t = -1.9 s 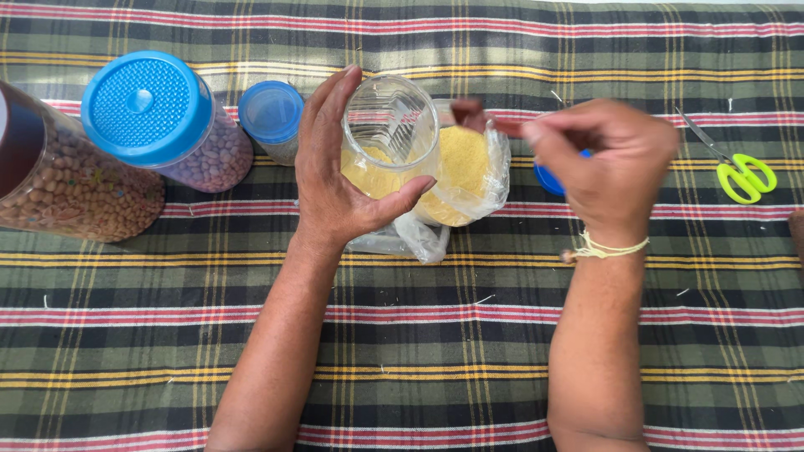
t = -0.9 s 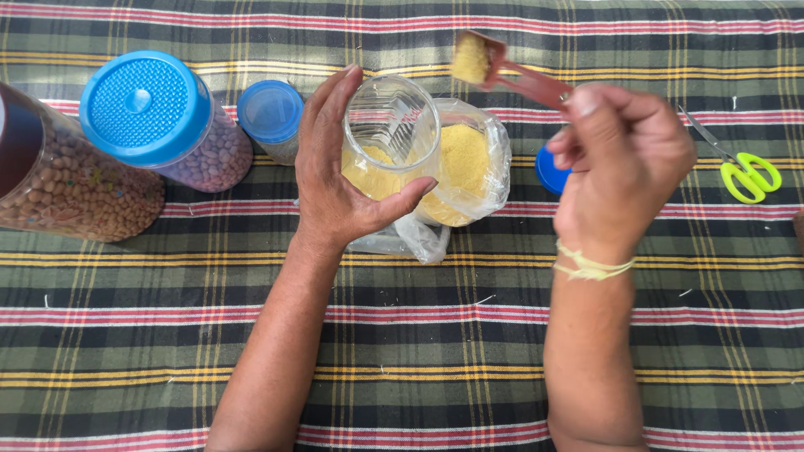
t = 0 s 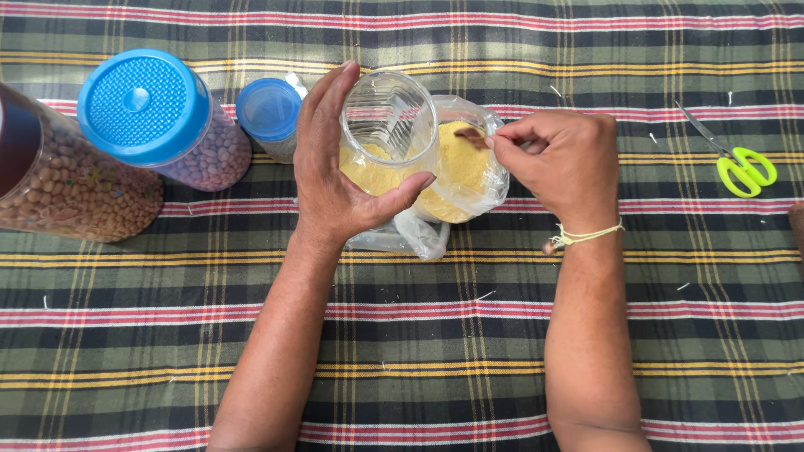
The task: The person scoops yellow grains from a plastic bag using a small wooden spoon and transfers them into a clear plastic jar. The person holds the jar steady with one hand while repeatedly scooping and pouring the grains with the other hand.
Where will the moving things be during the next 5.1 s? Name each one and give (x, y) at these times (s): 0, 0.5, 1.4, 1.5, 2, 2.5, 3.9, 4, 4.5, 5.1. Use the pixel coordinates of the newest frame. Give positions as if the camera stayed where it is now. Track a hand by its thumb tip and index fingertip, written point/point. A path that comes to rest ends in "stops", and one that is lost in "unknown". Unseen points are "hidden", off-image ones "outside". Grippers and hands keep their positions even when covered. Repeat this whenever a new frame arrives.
small brown scoop spoon: (487, 141) (507, 111) (471, 150) (467, 154) (515, 95) (483, 82) (441, 102) (487, 86) (466, 147) (516, 71)
right hand: (495, 130)/(502, 131) (563, 100)/(569, 103) (489, 134)/(496, 134) (479, 141)/(486, 141) (576, 87)/(580, 92) (538, 106)/(549, 103) (487, 131)/(502, 126) (543, 106)/(556, 106) (479, 134)/(485, 134) (578, 86)/(583, 87)

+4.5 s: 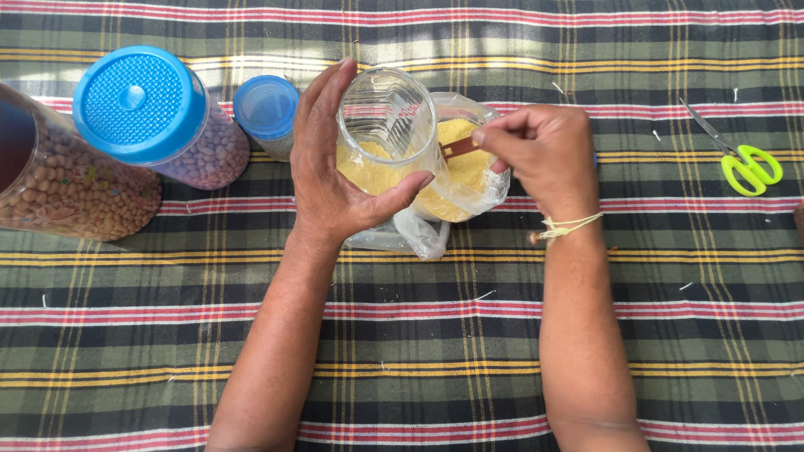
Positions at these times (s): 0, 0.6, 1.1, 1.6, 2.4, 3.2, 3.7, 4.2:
small brown scoop spoon: (466, 144) (516, 67) (496, 111) (476, 137) (453, 92) (489, 130) (425, 105) (473, 131)
right hand: (480, 131)/(485, 131) (580, 82)/(585, 83) (534, 99)/(545, 98) (507, 119)/(516, 123) (508, 121)/(524, 117) (529, 108)/(535, 112) (492, 127)/(509, 117) (499, 121)/(507, 119)

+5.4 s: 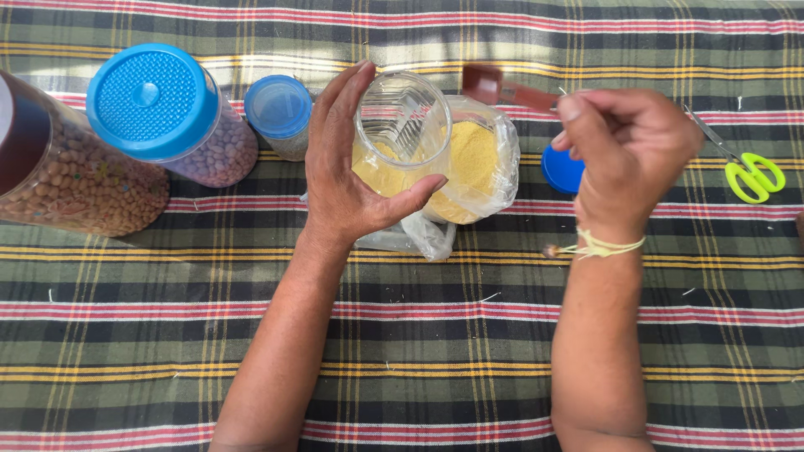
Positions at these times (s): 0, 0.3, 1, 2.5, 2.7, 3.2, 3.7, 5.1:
small brown scoop spoon: (515, 94) (472, 147) (529, 68) (454, 107) (512, 86) (473, 150) (553, 70) (495, 128)
right hand: (569, 96)/(576, 97) (490, 132)/(496, 131) (597, 91)/(600, 92) (509, 130)/(526, 124) (569, 108)/(584, 107) (486, 138)/(493, 136) (618, 82)/(620, 86) (519, 112)/(525, 113)

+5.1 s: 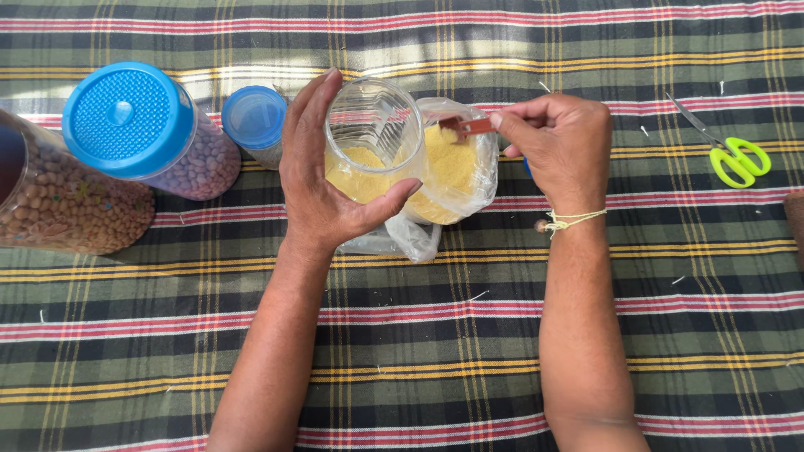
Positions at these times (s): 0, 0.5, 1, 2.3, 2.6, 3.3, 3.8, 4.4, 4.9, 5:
small brown scoop spoon: (474, 127) (463, 133) (445, 97) (502, 69) (426, 109) (462, 139) (463, 86) (475, 141) (475, 137) (492, 113)
right hand: (495, 110)/(502, 111) (501, 116)/(506, 120) (510, 115)/(523, 113) (566, 80)/(571, 83) (471, 132)/(488, 128) (488, 120)/(495, 123) (527, 103)/(537, 104) (490, 127)/(497, 122) (515, 115)/(522, 118) (543, 98)/(548, 104)

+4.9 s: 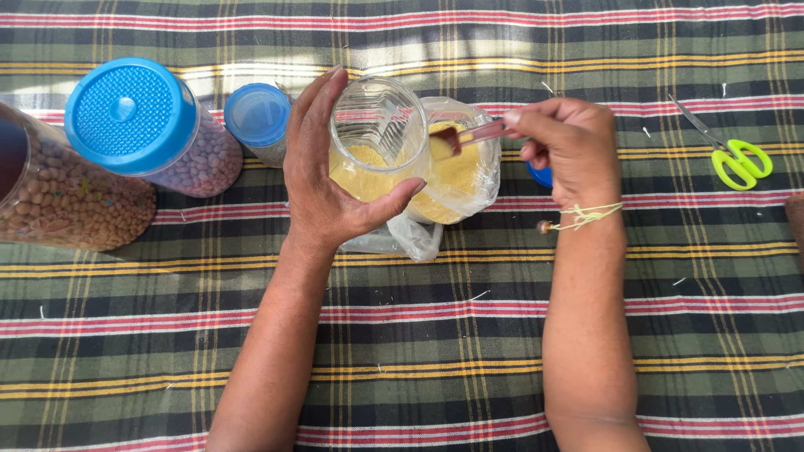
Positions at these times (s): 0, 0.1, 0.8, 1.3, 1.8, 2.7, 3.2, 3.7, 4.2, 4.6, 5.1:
small brown scoop spoon: (472, 134) (489, 111) (544, 40) (502, 67) (473, 93) (464, 145) (458, 145) (492, 110) (418, 109) (474, 145) (471, 137)
right hand: (513, 112)/(519, 115) (540, 95)/(545, 102) (593, 65)/(595, 57) (523, 93)/(506, 72) (470, 120)/(477, 100) (477, 138)/(476, 129) (482, 133)/(481, 130) (552, 99)/(544, 94) (475, 129)/(481, 116) (508, 130)/(508, 117) (518, 117)/(514, 112)

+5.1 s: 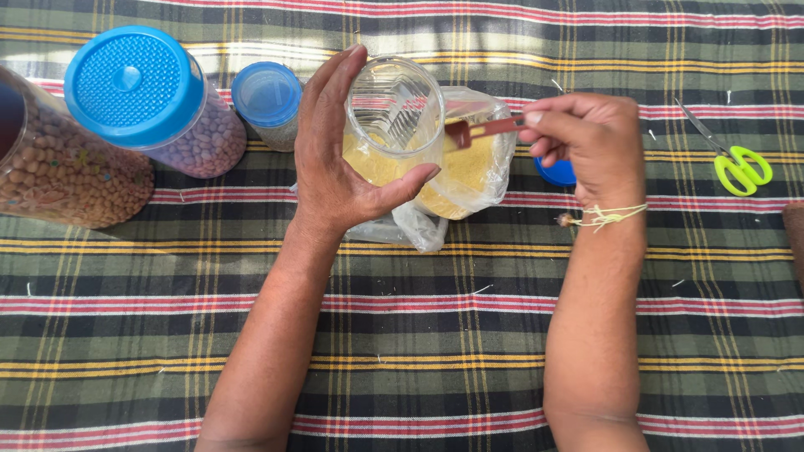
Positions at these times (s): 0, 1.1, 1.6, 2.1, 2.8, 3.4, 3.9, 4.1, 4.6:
small brown scoop spoon: (485, 128) (470, 143) (514, 88) (461, 89) (475, 134) (420, 95) (494, 91) (475, 141) (477, 136)
clear open plastic jar: (391, 123) (389, 123) (388, 124) (382, 126) (374, 135) (384, 128) (376, 124) (367, 131) (379, 116)
left hand: (429, 165)/(357, 61) (430, 165)/(354, 59) (426, 167)/(352, 56) (423, 171)/(348, 59) (413, 178)/(341, 67) (421, 173)/(352, 61) (416, 168)/(345, 61) (407, 175)/(334, 58) (420, 163)/(343, 45)
right hand: (535, 109)/(531, 104) (497, 127)/(496, 119) (579, 83)/(574, 74) (518, 116)/(524, 107) (515, 120)/(512, 114) (487, 116)/(490, 104) (542, 100)/(542, 91) (508, 135)/(508, 122) (516, 124)/(511, 119)

